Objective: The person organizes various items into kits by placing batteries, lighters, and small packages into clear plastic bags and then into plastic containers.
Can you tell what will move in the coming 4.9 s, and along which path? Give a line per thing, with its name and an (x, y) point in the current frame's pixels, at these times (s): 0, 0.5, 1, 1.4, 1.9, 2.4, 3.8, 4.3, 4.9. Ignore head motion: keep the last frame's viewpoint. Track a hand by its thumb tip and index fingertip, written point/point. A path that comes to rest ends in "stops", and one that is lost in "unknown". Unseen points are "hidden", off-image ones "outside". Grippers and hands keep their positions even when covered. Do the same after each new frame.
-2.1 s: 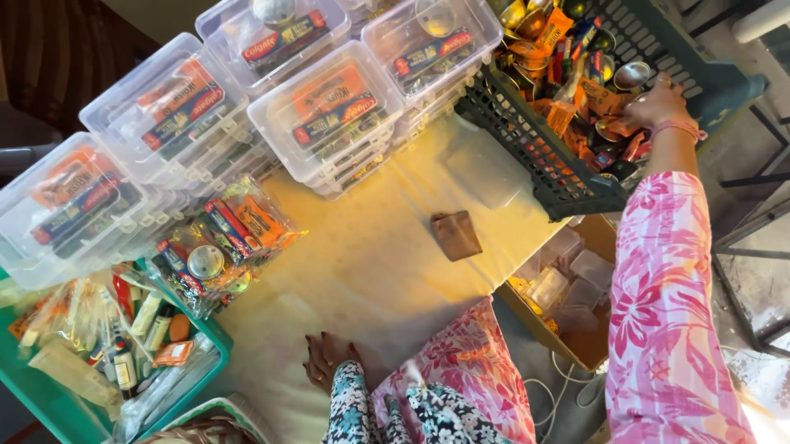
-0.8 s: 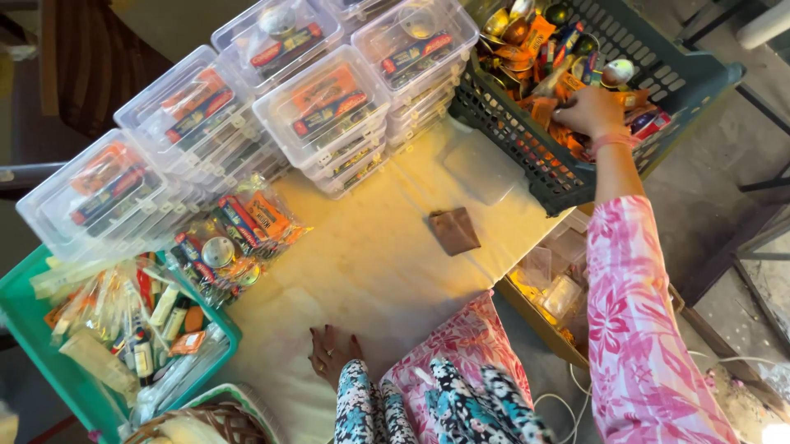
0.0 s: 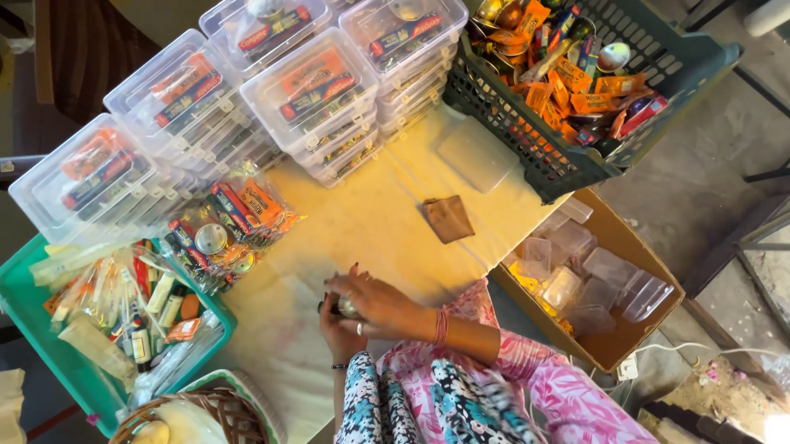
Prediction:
brown wiping cloth: (448, 218) (448, 218) (448, 218) (448, 218) (448, 218) (448, 218) (308, 279) (254, 323) (262, 308)
small gold metal cup: (347, 306) (358, 329) (370, 325) (368, 315) (370, 319) (354, 309) hidden hidden hidden
small red and blue toothpaste box: (642, 116) (642, 116) (630, 130) (625, 106) (587, 37) (340, 297) stops
small dark green bottle: hidden hidden hidden (365, 313) (368, 323) (340, 324) (267, 364) stops
left hand: (325, 294)/(338, 285) (340, 289)/(354, 288) (339, 286)/(352, 283) (341, 301)/(351, 296) (365, 291)/(372, 284) (340, 297)/(345, 296) (341, 274)/(343, 251) (300, 307)/(292, 281) (300, 286)/(293, 264)
right hand: (346, 329)/(330, 284) (572, 53)/(595, 40) (620, 135)/(638, 106) (629, 102)/(633, 93) (624, 53)/(617, 36) (391, 251)/(383, 242) (339, 289)/(315, 273) (307, 315)/(283, 295) (297, 292)/(273, 276)

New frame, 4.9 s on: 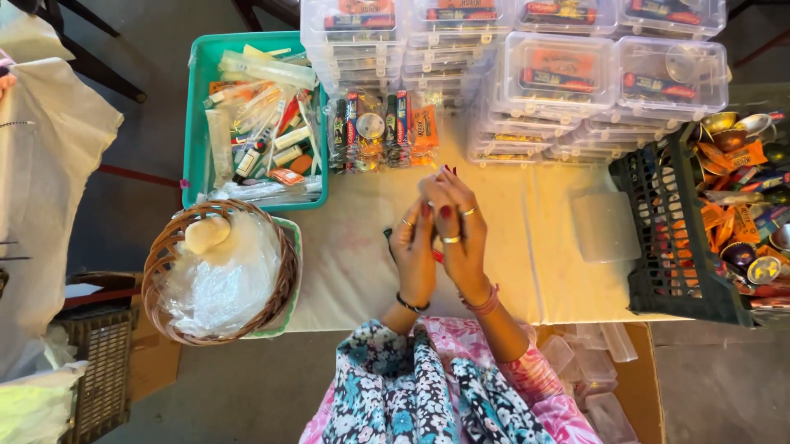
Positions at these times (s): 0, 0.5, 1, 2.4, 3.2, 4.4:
brown wiping cloth: (431, 195) (447, 212) (437, 210) (428, 191) (407, 196) (425, 195)
small gold metal cup: hidden (431, 206) (419, 221) (419, 205) hidden hidden
left hand: (422, 213)/(427, 194) (426, 222)/(429, 203) (404, 218)/(413, 206) (411, 187)/(426, 196) (418, 191)/(420, 181) (422, 188)/(437, 187)
right hand: (443, 210)/(437, 184) (447, 223)/(453, 194) (447, 211)/(442, 207) (411, 222)/(414, 180) (409, 217)/(400, 181) (430, 191)/(417, 161)

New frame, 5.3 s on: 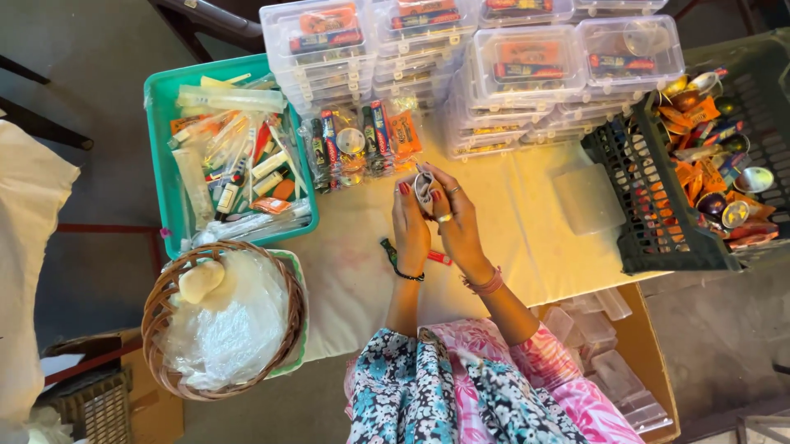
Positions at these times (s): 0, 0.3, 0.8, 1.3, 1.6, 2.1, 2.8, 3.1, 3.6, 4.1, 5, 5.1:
brown wiping cloth: (427, 192) (467, 182) (460, 201) (454, 200) (455, 200) (458, 196) (455, 193) (445, 198) (448, 182) (516, 208) (471, 205) (426, 201)
small gold metal cup: (423, 189) (451, 174) (440, 175) (440, 187) (448, 177) (442, 178) (443, 174) (436, 176) (438, 160) (510, 208) (524, 192) (524, 192)
small red and blue toothpaste box: (436, 257) (436, 257) (436, 257) (436, 257) (436, 257) (436, 257) (436, 257) (436, 257) (436, 257) (436, 257) (423, 175) (418, 168)
left hand: (403, 188)/(424, 181) (436, 189)/(430, 166) (440, 195)/(425, 162) (463, 202)/(433, 156) (451, 193)/(444, 162) (454, 198)/(440, 157) (445, 201)/(425, 164) (443, 195)/(430, 156) (440, 186)/(431, 170) (428, 224)/(409, 205) (430, 191)/(421, 160) (419, 184)/(421, 157)
right hand: (434, 193)/(427, 166) (469, 173)/(465, 151) (462, 180)/(457, 157) (457, 180)/(435, 166) (466, 184)/(448, 166) (467, 187)/(453, 167) (465, 178)/(447, 165) (456, 181)/(439, 161) (457, 176)/(445, 158) (520, 209)/(521, 196) (499, 201)/(491, 191) (460, 199)/(459, 178)

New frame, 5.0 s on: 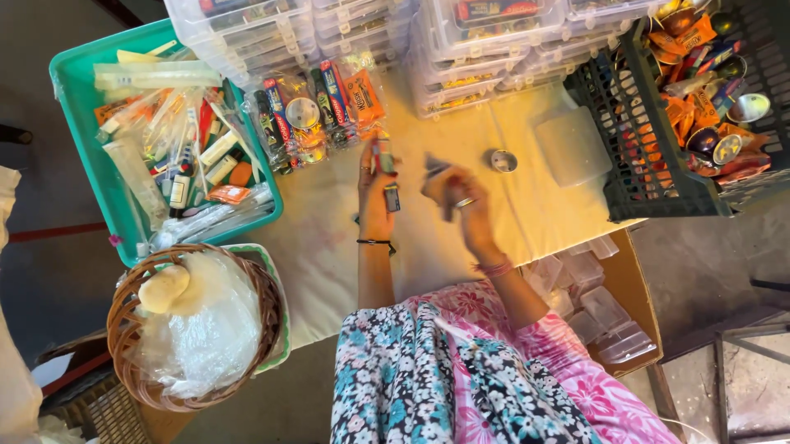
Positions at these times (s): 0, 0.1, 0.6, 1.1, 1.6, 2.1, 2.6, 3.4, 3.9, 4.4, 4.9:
brown wiping cloth: (442, 184) (391, 190) (368, 207) (361, 201) (362, 201) (369, 171) (372, 168) (370, 207) (372, 168) (374, 172) (371, 164)
small red and blue toothpaste box: (385, 160) (378, 155) (360, 159) (362, 157) (355, 161) (362, 138) (366, 142) (370, 148) (371, 141) (371, 134) hidden
left hand: (396, 176)/(383, 140) (382, 172)/(382, 138) (354, 166)/(342, 133) (315, 166)/(352, 127) (320, 175)/(347, 134) (354, 167)/(347, 133) (371, 166)/(382, 129) (381, 167)/(389, 135) (374, 171)/(383, 142) (361, 155)/(375, 118) (381, 163)/(372, 133)
right hand: (471, 178)/(462, 166) (427, 185)/(425, 160) (374, 231)/(364, 187) (369, 231)/(358, 188) (372, 212)/(365, 166) (373, 202)/(372, 150) (381, 184)/(380, 127) (373, 228)/(374, 169) (374, 231)/(379, 175) (375, 223)/(376, 168) (392, 194)/(403, 135)

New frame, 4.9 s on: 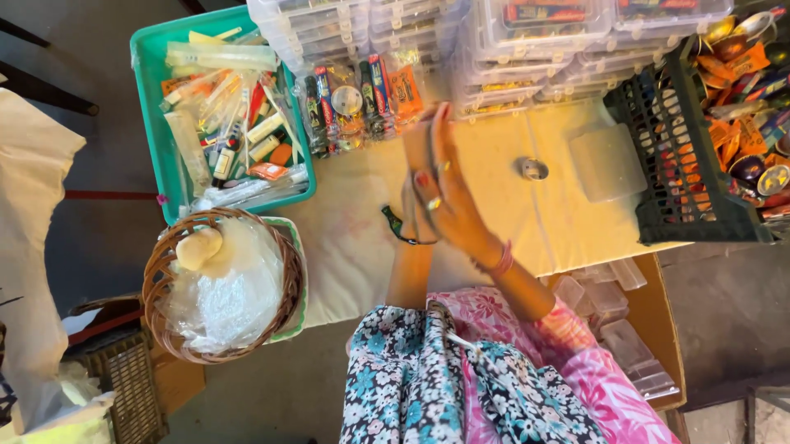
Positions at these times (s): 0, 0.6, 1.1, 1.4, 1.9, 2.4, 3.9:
brown wiping cloth: (421, 150) (456, 146) (456, 182) (431, 187) (418, 185) (440, 181) (423, 195)
small red and blue toothpaste box: hidden hidden (451, 145) (416, 155) (403, 152) (401, 146) (393, 178)
left hand: (424, 159)/(420, 131) (450, 168)/(452, 135) (433, 152)/(446, 116) (409, 148)/(437, 121) (389, 152)/(408, 132) (399, 144)/(377, 124) (384, 160)/(391, 155)
right hand: (436, 180)/(455, 127) (454, 145)/(485, 92) (464, 156)/(462, 131) (442, 189)/(437, 162) (430, 187)/(430, 152) (450, 162)/(441, 156) (428, 207)/(426, 186)

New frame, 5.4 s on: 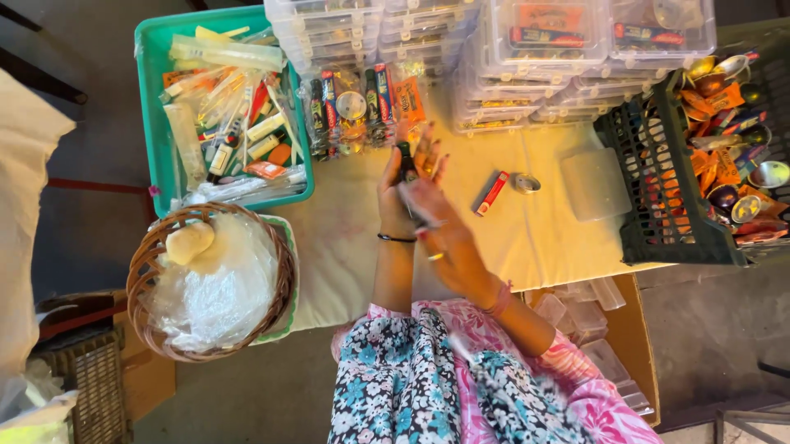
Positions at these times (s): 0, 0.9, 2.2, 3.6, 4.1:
brown wiping cloth: (420, 203) (457, 199) (450, 181) (405, 149) (414, 155)
small dark green bottle: (407, 173) (387, 175) (398, 163) hidden (400, 152)
left hand: (393, 150)/(407, 122) (368, 152)/(380, 135) (424, 166)/(408, 136) (390, 150)/(409, 118) (389, 148)/(410, 118)
right hand: (429, 219)/(425, 187) (482, 169)/(475, 153) (460, 203)/(482, 150) (402, 210)/(403, 159) (424, 189)/(421, 151)

